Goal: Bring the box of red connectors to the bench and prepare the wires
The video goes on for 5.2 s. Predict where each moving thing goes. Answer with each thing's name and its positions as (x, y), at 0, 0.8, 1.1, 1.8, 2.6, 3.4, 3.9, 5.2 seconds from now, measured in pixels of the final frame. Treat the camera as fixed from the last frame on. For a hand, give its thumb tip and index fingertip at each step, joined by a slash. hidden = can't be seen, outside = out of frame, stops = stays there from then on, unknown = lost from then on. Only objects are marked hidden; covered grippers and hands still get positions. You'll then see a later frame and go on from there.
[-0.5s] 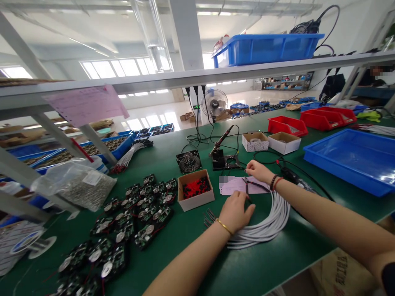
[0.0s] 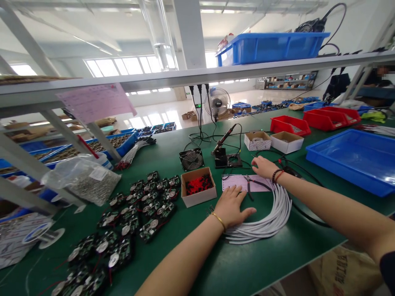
bundle of white wires: (268, 225) (268, 225) (265, 236) (250, 249) (258, 231) stops
black-handled cutting pliers: (249, 181) (243, 177) (239, 176) stops
small black connectors: hidden hidden hidden hidden hidden hidden (206, 183) (192, 225)
left hand: (255, 211)/(246, 192) (272, 207)/(253, 189) (252, 247)/(253, 239) (218, 220)/(220, 215) (204, 181)/(206, 177) (207, 190)/(206, 182) (207, 189)/(206, 186) (191, 228)/(196, 224)
right hand: (250, 169)/(252, 166) (244, 172)/(245, 171) (248, 221)/(245, 214) (230, 226)/(228, 222) (227, 191)/(224, 194) (226, 193)/(224, 196) stops

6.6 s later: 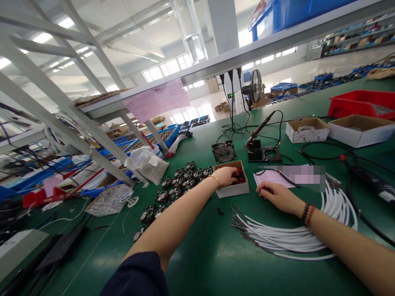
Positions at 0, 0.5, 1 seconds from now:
left hand: (236, 181)/(236, 177) (235, 170)/(236, 169) (214, 209)/(217, 207)

